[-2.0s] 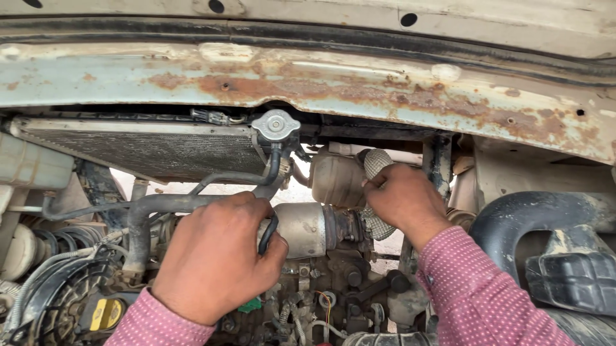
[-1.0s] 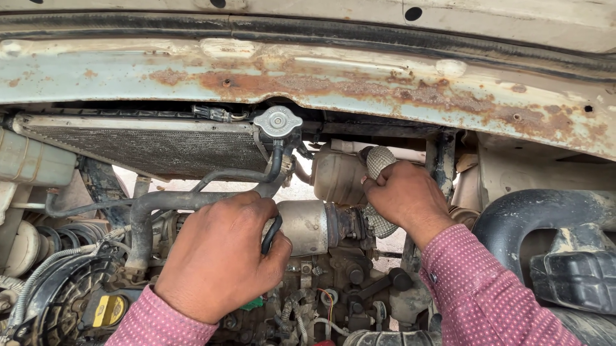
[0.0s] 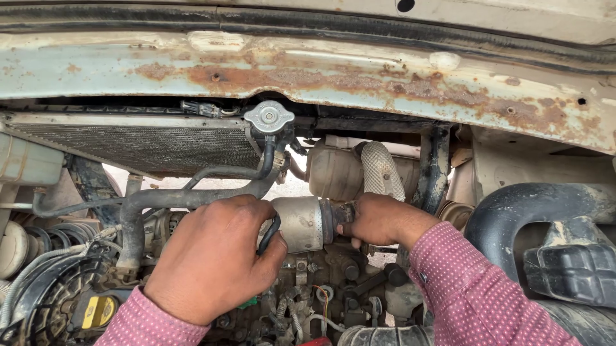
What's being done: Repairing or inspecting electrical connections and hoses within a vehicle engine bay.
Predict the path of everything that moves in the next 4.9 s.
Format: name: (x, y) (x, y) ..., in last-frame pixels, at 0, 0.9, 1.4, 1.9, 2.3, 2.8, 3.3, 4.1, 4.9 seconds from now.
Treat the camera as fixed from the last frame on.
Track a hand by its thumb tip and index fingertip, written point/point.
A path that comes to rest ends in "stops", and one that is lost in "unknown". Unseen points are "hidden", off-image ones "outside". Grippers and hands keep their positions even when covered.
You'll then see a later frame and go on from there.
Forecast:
black sleeved sensor cable: (269, 234) (266, 227) (271, 224) (260, 212) (253, 211) (246, 213) (249, 207) (239, 267) (239, 267)
left hand: (283, 238)/(263, 225) (274, 234)/(264, 227) (276, 231)/(257, 227) (271, 221)/(249, 196) (264, 213)/(250, 160) (259, 212)/(243, 167) (263, 205)/(237, 182) (276, 203)/(236, 157) (279, 220)/(224, 165)
right hand: (336, 231)/(363, 246) (353, 197)/(381, 194) (348, 195)/(376, 190) (322, 190)/(333, 169) (311, 189)/(310, 154) (312, 190)/(311, 163) (313, 190)/(318, 174) (317, 190)/(324, 176) (317, 193)/(328, 182)

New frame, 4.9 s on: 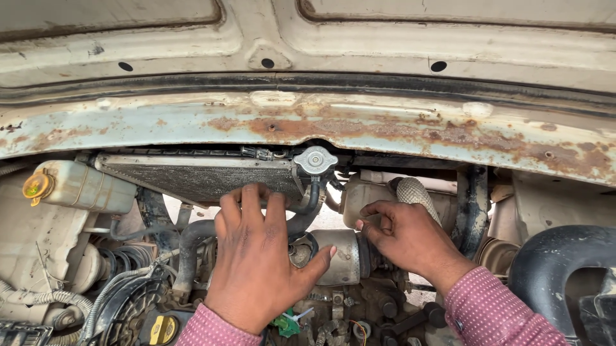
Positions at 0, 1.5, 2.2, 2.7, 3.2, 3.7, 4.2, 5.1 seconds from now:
black and grey electrical connector: (259, 153) (259, 153) (259, 153) (263, 177) (255, 180) (258, 181) (258, 188) (253, 161)
left hand: (327, 254)/(280, 203) (335, 254)/(308, 232) (235, 187)/(235, 215) (228, 176)/(235, 212) (247, 191)/(237, 191) (245, 204)/(256, 173) (240, 207)/(254, 174) (241, 191)/(239, 171)
right hand: (358, 227)/(368, 216) (381, 161)/(365, 158) (256, 189)/(251, 171) (251, 192)/(271, 161) (262, 189)/(271, 189) (270, 197)/(273, 197) (274, 199)/(275, 196) (270, 303)/(295, 302)

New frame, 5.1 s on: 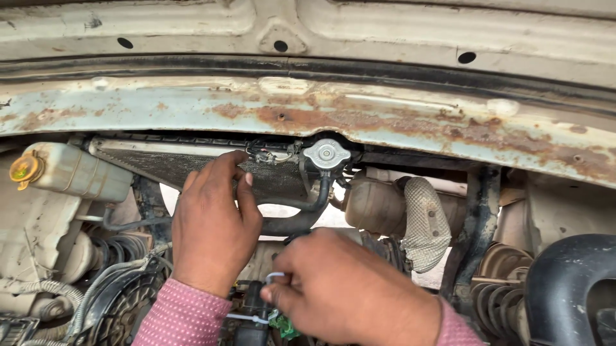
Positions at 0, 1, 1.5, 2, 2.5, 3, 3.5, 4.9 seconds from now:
long white zip tie: (272, 279) (311, 272) (303, 295) hidden hidden hidden hidden hidden
left hand: (244, 179)/(242, 159) (293, 197)/(276, 206) (312, 210)/(295, 221) (319, 211)/(300, 224) (331, 217)/(307, 236) (290, 176)/(279, 218) (314, 200)/(286, 226) (296, 193)/(284, 251)
right hand: (271, 298)/(296, 297) (290, 294)/(318, 281) (329, 288)/(348, 288) (355, 289)/(360, 290) (346, 287)/(361, 295) (347, 272)/(361, 282) (299, 314)/(309, 327) (305, 330)/(315, 325)

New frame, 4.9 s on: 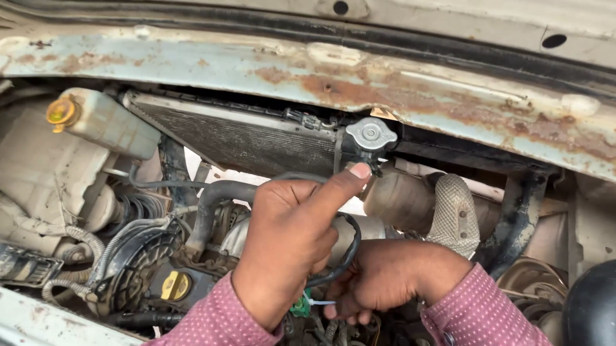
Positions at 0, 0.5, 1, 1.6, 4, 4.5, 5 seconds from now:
left hand: (349, 173)/(330, 234) (344, 170)/(314, 222) (361, 177)/(337, 237) (305, 132)/(284, 195) (278, 147)/(288, 190) (265, 141)/(272, 192) (242, 234)/(234, 216)
right hand: (332, 317)/(340, 312) (340, 266)/(347, 295) (344, 258)/(350, 286) (334, 241)/(350, 272) unknown

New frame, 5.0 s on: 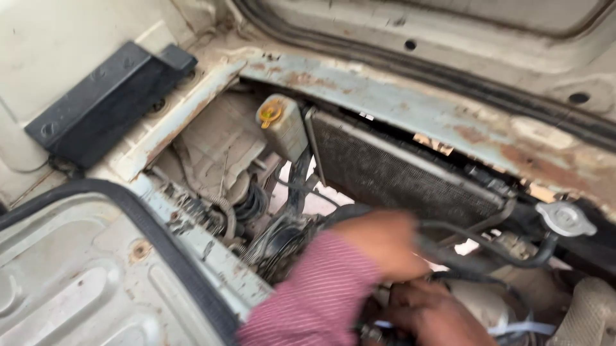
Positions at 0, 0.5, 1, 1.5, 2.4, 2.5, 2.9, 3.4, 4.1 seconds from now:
left hand: (426, 261)/(401, 240) (389, 258)/(377, 246) (402, 254)/(381, 246) (413, 257)/(388, 248) (423, 258)/(399, 248) (423, 258)/(399, 248) (420, 246)/(399, 233) (423, 239)/(401, 235) (419, 240)/(396, 231)
right hand: (399, 339)/(383, 322) outside/(363, 317) outside/(399, 332) outside/(392, 345) (358, 343)/(371, 330) (357, 341)/(370, 328) outside/(380, 340) outside/(381, 335) outside/(381, 341)

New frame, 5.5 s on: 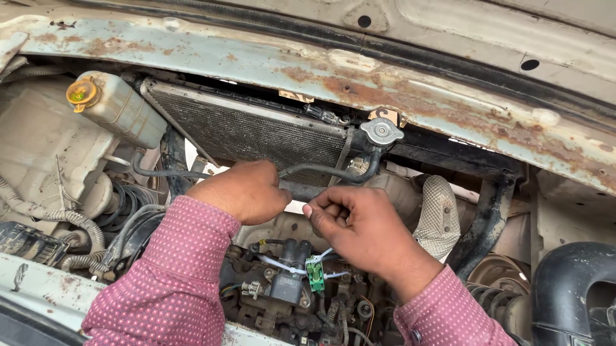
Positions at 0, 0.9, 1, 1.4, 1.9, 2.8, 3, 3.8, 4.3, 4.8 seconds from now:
long white zip tie: (323, 255) (340, 253) (337, 262) (324, 243) (326, 237) hidden hidden (328, 230) hidden hidden
left hand: (284, 199)/(267, 195) (317, 221)/(292, 231) (322, 240)/(292, 238) (297, 260)/(294, 241) (301, 256)/(295, 241) (317, 242)/(318, 202) (313, 213)/(321, 189) (351, 244)/(335, 191) (413, 264)/(373, 248) (408, 302)/(370, 262)
right hand: (309, 216)/(312, 216) (357, 255)/(356, 274) (352, 279)/(353, 289) (306, 277)/(308, 271) (314, 272)/(308, 264) unknown

